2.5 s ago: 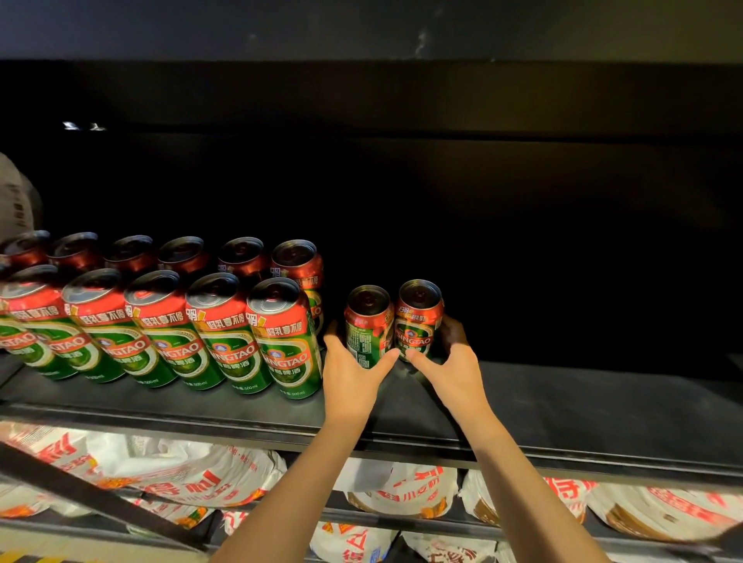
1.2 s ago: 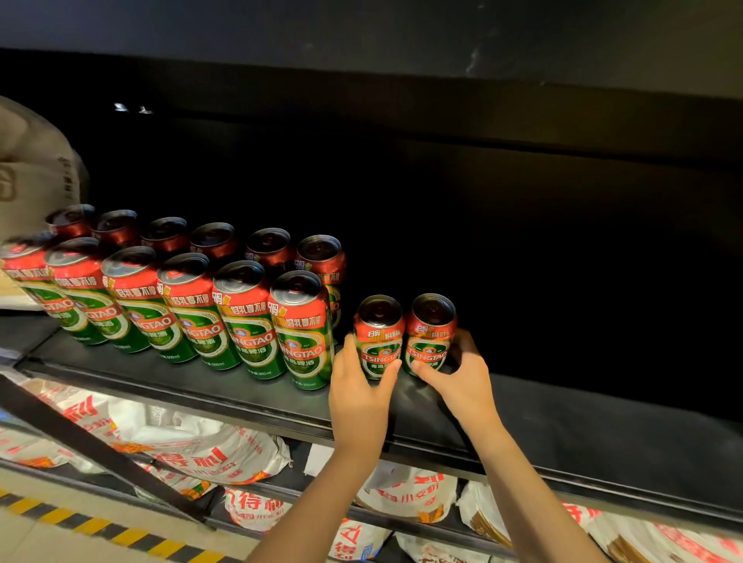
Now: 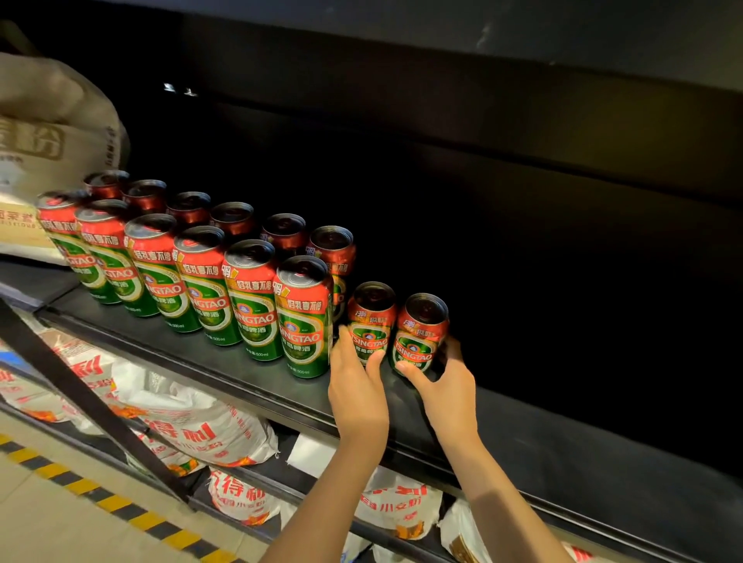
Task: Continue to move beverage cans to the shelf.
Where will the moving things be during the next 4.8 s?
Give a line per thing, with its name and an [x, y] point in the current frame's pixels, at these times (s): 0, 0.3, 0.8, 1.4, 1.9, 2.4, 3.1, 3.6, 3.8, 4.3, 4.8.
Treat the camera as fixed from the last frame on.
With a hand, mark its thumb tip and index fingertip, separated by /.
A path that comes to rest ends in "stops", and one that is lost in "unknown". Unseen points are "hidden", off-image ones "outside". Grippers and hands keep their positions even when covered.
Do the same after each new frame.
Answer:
left hand: [375, 345]/[338, 321] [374, 346]/[342, 326] [378, 343]/[346, 327] [375, 366]/[340, 332] outside unknown
right hand: [397, 363]/[427, 344] [400, 360]/[425, 355] [400, 357]/[424, 363] [409, 367]/[447, 351] outside unknown

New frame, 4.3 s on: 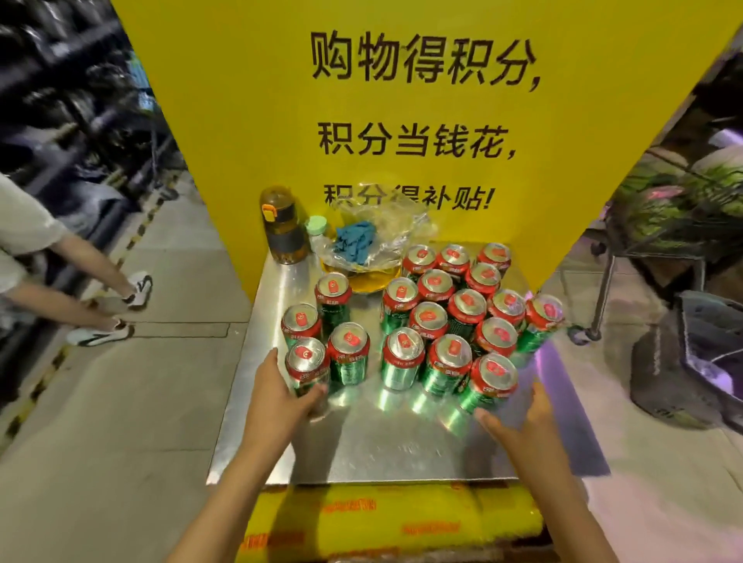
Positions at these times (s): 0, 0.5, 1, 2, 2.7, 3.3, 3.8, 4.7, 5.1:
short red and green beer can: [308, 369] [306, 372] [307, 413] outside hidden hidden hidden hidden hidden
short red and green beer can: [488, 384] [488, 383] [467, 413] outside outside outside outside hidden hidden
left hand: [329, 389]/[294, 349] [332, 380]/[294, 360] [332, 418]/[295, 389] unknown
right hand: [469, 417]/[505, 381] [465, 393]/[497, 364] [448, 439]/[466, 391] outside outside outside unknown

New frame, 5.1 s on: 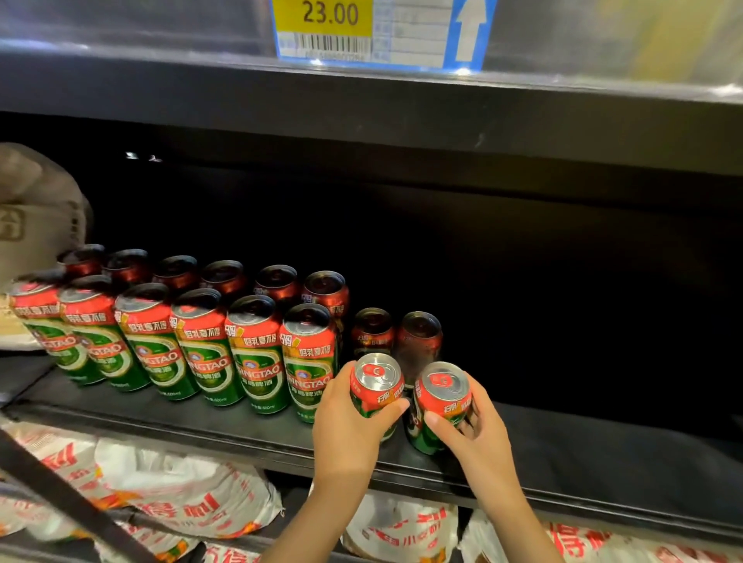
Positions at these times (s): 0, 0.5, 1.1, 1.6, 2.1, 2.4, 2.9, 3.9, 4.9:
short red and green beer can: [438, 405] [439, 406] [436, 406] [432, 405] [427, 404] [426, 404] [426, 404] [416, 391] [415, 388]
left hand: [408, 400]/[371, 360] [395, 435]/[353, 387] [389, 434]/[353, 392] [383, 434]/[346, 391] [390, 434]/[351, 395] [384, 436]/[348, 396] [379, 432]/[346, 394] [369, 419]/[342, 395] [364, 418]/[344, 389]
right hand: [421, 422]/[444, 372] [406, 441]/[451, 378] [411, 441]/[450, 388] [406, 442]/[440, 394] [405, 440]/[438, 394] [410, 441]/[446, 387] [408, 442]/[440, 392] [404, 431]/[429, 391] [401, 425]/[427, 386]

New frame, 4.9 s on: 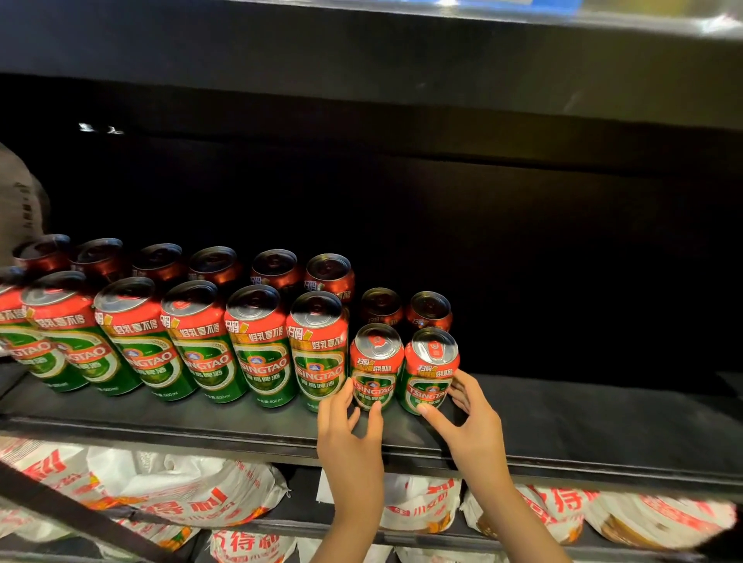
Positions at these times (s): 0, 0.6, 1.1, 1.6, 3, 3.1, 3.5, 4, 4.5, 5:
left hand: [378, 404]/[356, 377] [384, 454]/[369, 405] outside unknown
right hand: [416, 408]/[440, 367] [472, 480]/[483, 439] unknown

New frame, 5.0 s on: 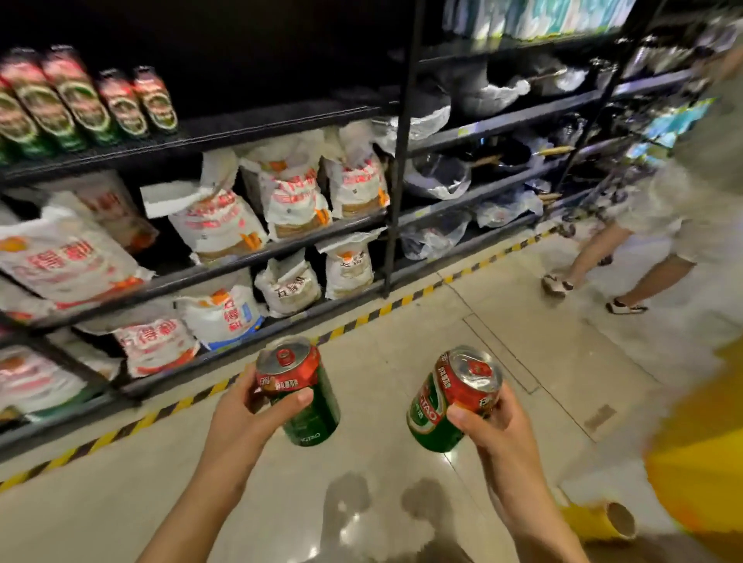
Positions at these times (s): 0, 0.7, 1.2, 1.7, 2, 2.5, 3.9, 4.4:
short red and green beer can: [297, 390] [286, 194] [225, 152] [200, 99] [200, 90] [203, 96] [210, 99] [208, 99]
short red and green beer can: [454, 398] [375, 202] [310, 155] [257, 103] [244, 95] [243, 98] [245, 109] [244, 109]
left hand: [311, 402]/[293, 354] [299, 188]/[276, 173] [239, 142]/[216, 137] [211, 97]/[192, 83] [212, 86]/[189, 76] [216, 92]/[194, 84] [219, 107]/[193, 88] [221, 105]/[194, 87]
right hand: [447, 429]/[460, 359] [365, 189]/[368, 171] [296, 130]/[300, 129] [244, 84]/[248, 76] [231, 76]/[235, 70] [231, 81]/[235, 78] [233, 108]/[240, 87] [236, 111]/[241, 84]

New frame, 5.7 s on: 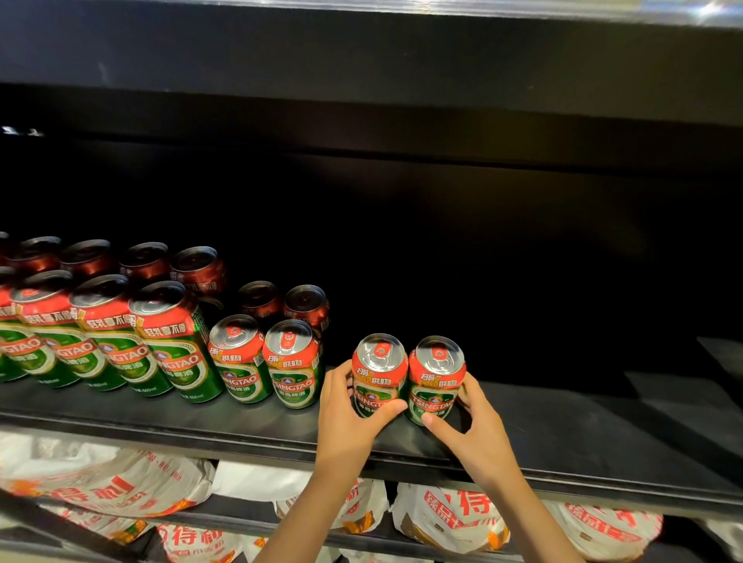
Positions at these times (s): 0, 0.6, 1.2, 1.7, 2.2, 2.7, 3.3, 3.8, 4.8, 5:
short red and green beer can: [378, 376] [377, 376] [373, 367] [363, 350] [359, 340] [357, 334] [357, 331] [353, 331] [353, 331] hidden
short red and green beer can: [434, 380] [432, 380] [426, 372] [414, 358] [409, 344] [405, 335] [405, 330] [402, 331] [395, 345] hidden
left hand: [403, 403]/[366, 361] [398, 409]/[358, 365] [388, 398]/[348, 365] [373, 377]/[334, 350] [369, 365]/[331, 348] [366, 359]/[336, 351] [367, 361]/[341, 352] [366, 376]/[332, 350] outside outside
right hand: [420, 416]/[445, 369] [416, 418]/[443, 370] [415, 407]/[437, 363] [403, 391]/[420, 363] [394, 380]/[411, 348] [392, 369]/[412, 340] [391, 368]/[412, 337] [390, 366]/[410, 343] outside unknown

